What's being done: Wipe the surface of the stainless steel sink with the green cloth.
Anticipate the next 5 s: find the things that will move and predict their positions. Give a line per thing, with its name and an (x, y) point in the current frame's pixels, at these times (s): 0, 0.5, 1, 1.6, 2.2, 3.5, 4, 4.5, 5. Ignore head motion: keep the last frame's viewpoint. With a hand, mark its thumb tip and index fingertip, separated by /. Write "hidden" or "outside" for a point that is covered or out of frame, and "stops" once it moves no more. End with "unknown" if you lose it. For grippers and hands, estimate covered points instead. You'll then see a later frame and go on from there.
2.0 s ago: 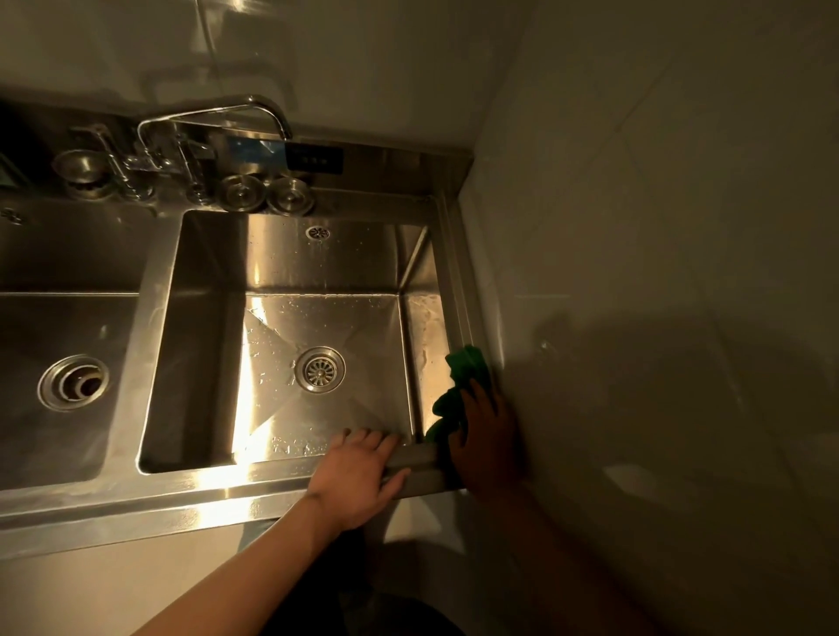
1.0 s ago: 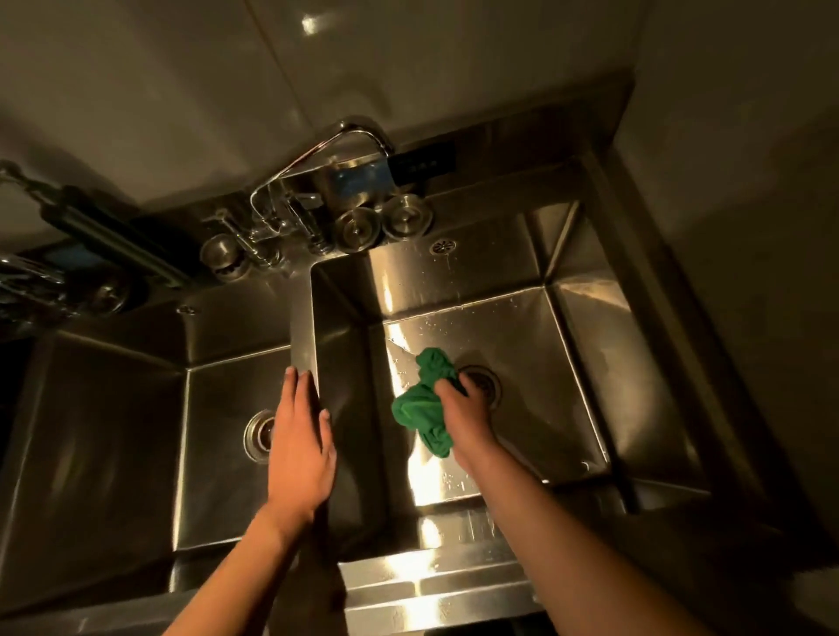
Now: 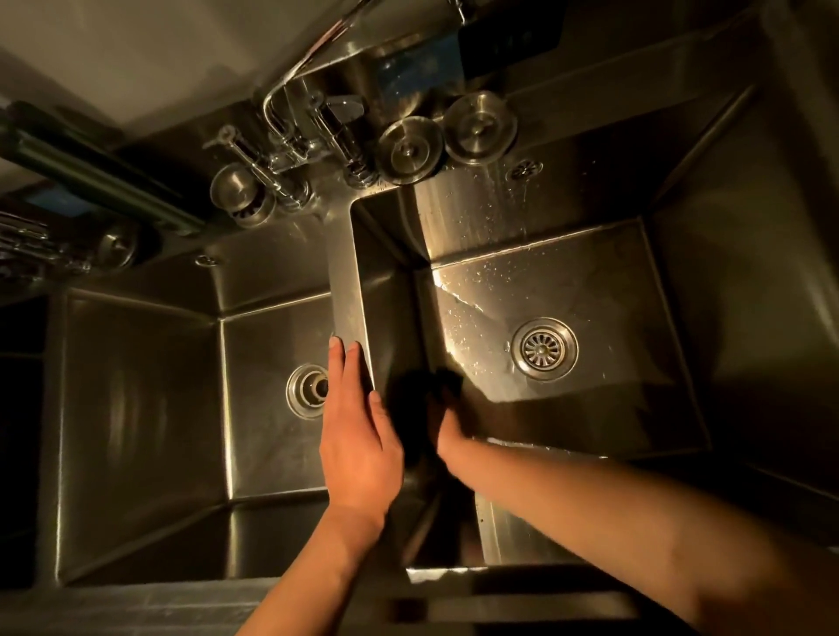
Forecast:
green cloth: (388, 350) (393, 357) (476, 412) (496, 498) (647, 461) (695, 391) (705, 353) (665, 203) (737, 379)
left hand: (374, 391)/(353, 344) (373, 391)/(355, 345) (374, 390)/(353, 344) (374, 393)/(352, 346) (374, 392)/(353, 347) (553, 443)/(548, 397) (721, 504)/(693, 498) (711, 501)/(679, 528) (715, 504)/(690, 500)

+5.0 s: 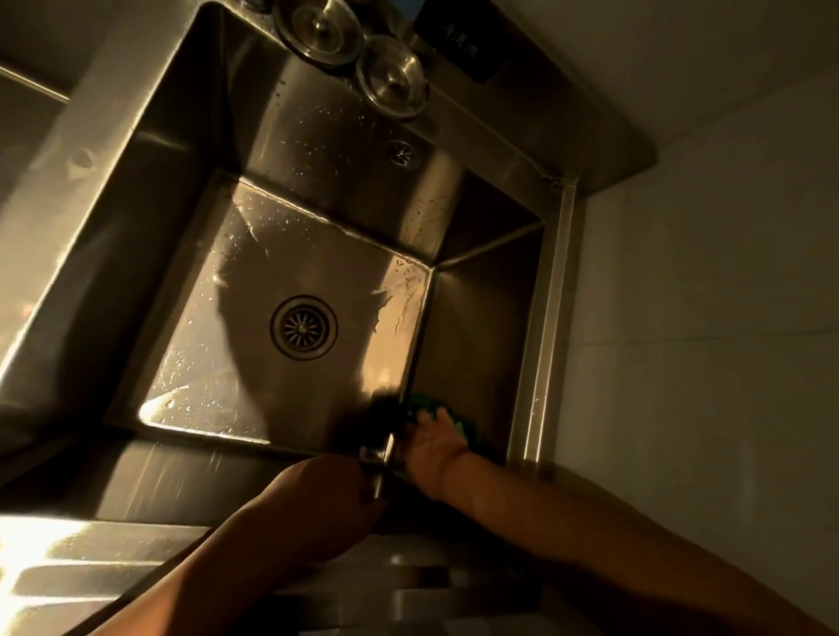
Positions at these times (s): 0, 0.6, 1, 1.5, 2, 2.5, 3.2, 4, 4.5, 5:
green cloth: (433, 413) (481, 258) (454, 326) (404, 379) (263, 153) (289, 155) (436, 231) (297, 192) (440, 256) (360, 152)
left hand: (385, 497)/(364, 495) (372, 484)/(351, 494) (371, 497)/(350, 507) (357, 399)/(356, 386) (180, 260)/(199, 184) (191, 234)/(181, 114) (158, 251)/(176, 164) (164, 242)/(179, 158) (176, 236)/(183, 131) (176, 249)/(181, 150)
right hand: (411, 468)/(403, 433) (480, 307)/(469, 287) (438, 368)/(435, 346) (397, 422)/(390, 401) (288, 207)/(273, 192) (318, 191)/(288, 176) (459, 257)/(437, 254) (307, 222)/(294, 201) (434, 284)/(429, 270) (385, 208)/(349, 160)

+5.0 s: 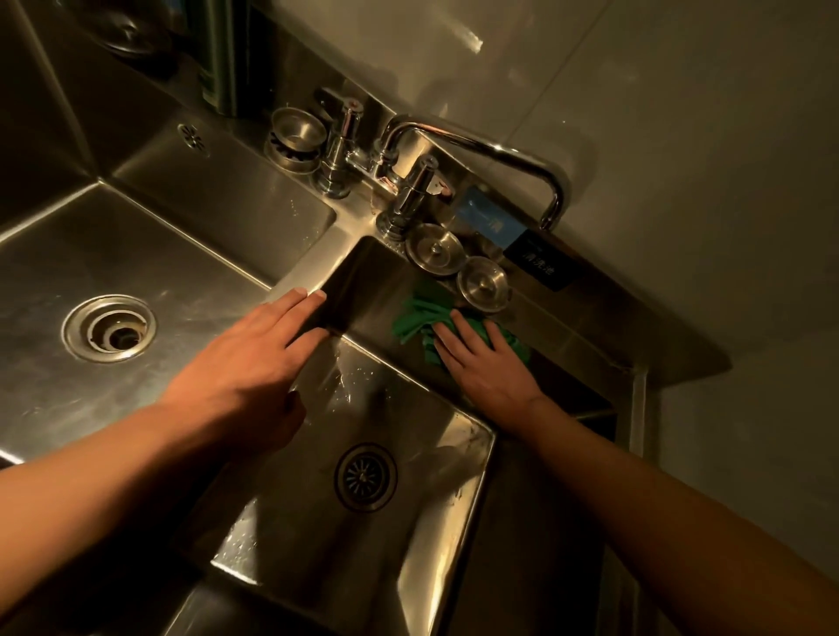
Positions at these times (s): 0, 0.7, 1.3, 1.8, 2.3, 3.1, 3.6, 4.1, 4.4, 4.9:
green cloth: (450, 329) (340, 369) (341, 374) (269, 524) (347, 396) (457, 484) (345, 554) (282, 517) (353, 410) (455, 476)
left hand: (301, 399)/(326, 325) (310, 403)/(328, 331) (310, 393)/(325, 336) (307, 395)/(321, 336) stops
right hand: (464, 376)/(440, 335) (351, 377)/(363, 355) (311, 392)/(334, 353) (242, 581)/(232, 539) (339, 407)/(334, 372) (434, 509)/(454, 469) (344, 613)/(336, 571) (268, 551)/(250, 528) (345, 434)/(335, 396) (441, 515)/(445, 467)

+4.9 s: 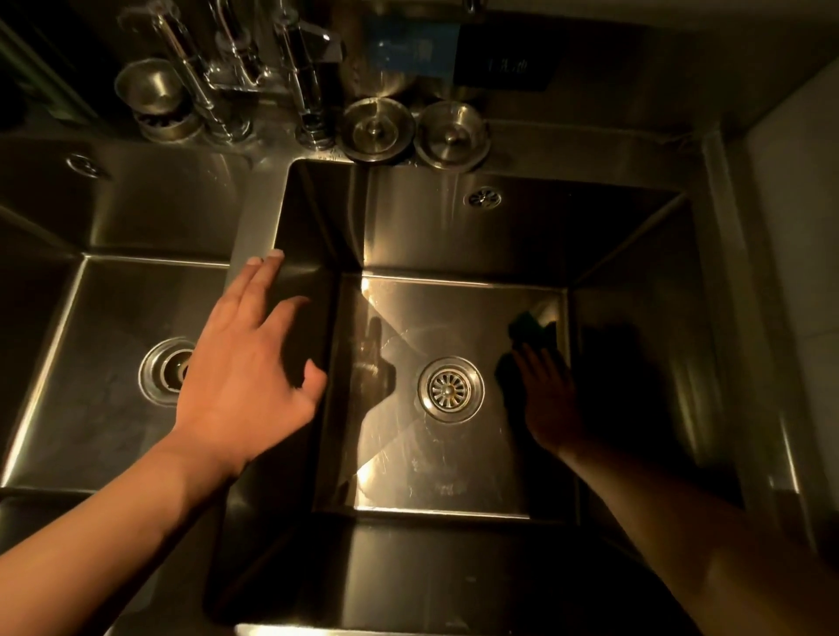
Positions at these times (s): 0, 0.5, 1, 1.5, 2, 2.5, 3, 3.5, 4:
green cloth: (534, 351) (437, 444) (399, 434) (379, 448) (389, 321) (522, 374) (394, 474) (391, 317) (521, 363)
right hand: (536, 392)/(519, 348) (444, 485)/(405, 459) (433, 401)/(420, 368) (365, 508)/(356, 462) (377, 355)/(370, 332) (515, 406)/(519, 370) (427, 511)/(392, 486) (387, 347)/(374, 329) (520, 394)/(518, 357)

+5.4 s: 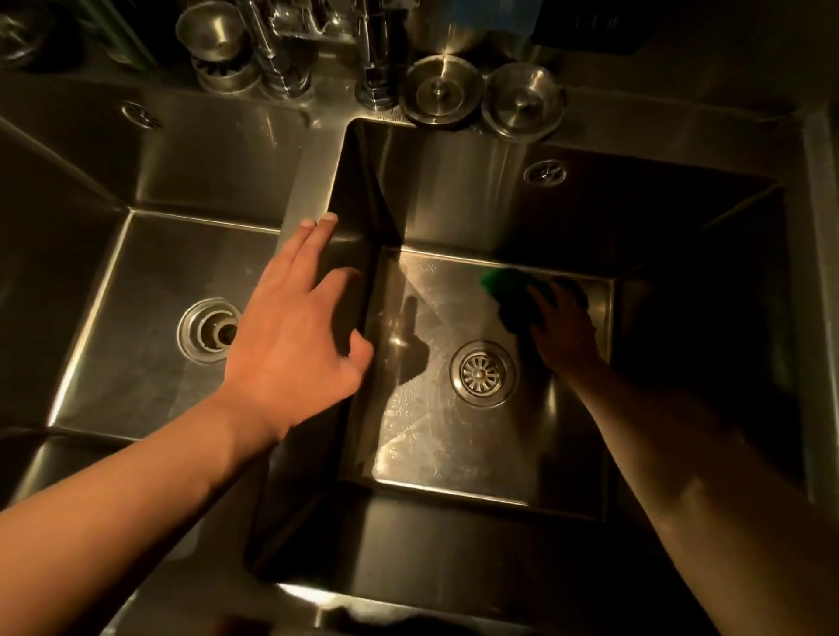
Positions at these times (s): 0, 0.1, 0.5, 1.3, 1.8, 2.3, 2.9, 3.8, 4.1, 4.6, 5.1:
green cloth: (527, 296) (553, 316) (493, 451) (437, 288) (563, 387) (432, 474) (503, 522) (538, 511) hidden hidden hidden
left hand: (364, 331)/(353, 280) (363, 331)/(352, 279) (361, 329)/(353, 277) (358, 332)/(354, 271) (360, 333)/(349, 275) (362, 335)/(349, 273) (389, 417)/(379, 330) unknown
right hand: (535, 320)/(537, 289) (560, 342)/(567, 311) (502, 469)/(508, 420) (442, 308)/(426, 278) (568, 389)/(570, 364) (435, 475)/(443, 461) (519, 530)/(497, 507) (569, 504)/(540, 369) unknown

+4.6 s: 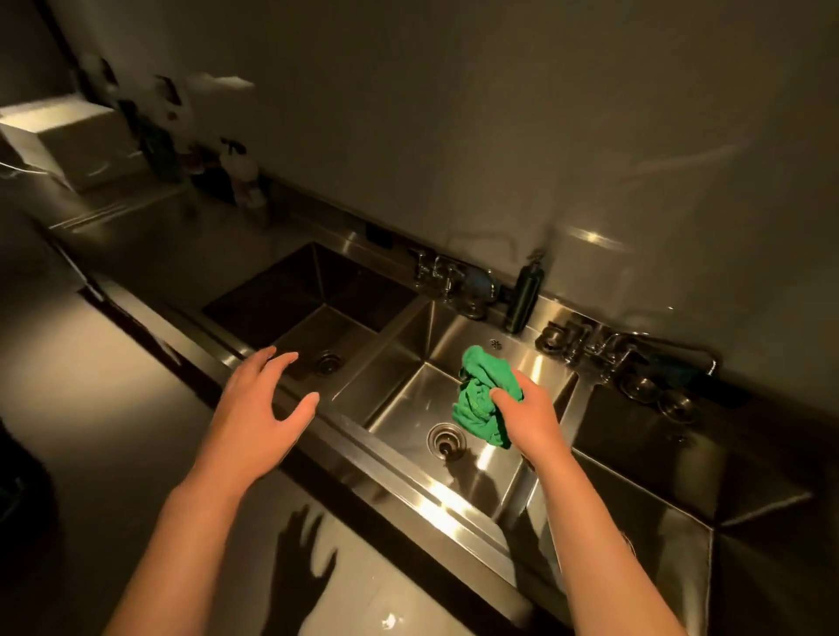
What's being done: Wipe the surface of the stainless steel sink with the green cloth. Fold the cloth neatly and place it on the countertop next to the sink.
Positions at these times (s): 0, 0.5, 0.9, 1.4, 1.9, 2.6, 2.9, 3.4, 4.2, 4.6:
green cloth: (484, 396) (387, 342) (334, 287) (269, 259) (183, 239) (123, 217) (132, 193) (178, 167) (189, 170) (164, 175)
left hand: (314, 394)/(293, 349) (225, 380)/(203, 344) (176, 320)/(150, 288) (118, 292)/(90, 265) (33, 264)/(14, 245) outside (21, 213)/(13, 199) (98, 166)/(99, 152) (154, 154)/(170, 142) (151, 166)/(169, 153)
right hand: (494, 388)/(489, 366) (397, 334)/(386, 315) (339, 277)/(331, 261) (273, 253)/(267, 239) (190, 236)/(183, 220) (133, 215)/(118, 198) (141, 192)/(128, 176) (186, 170)/(171, 163) (194, 165)/(201, 158) (181, 163)/(182, 156)

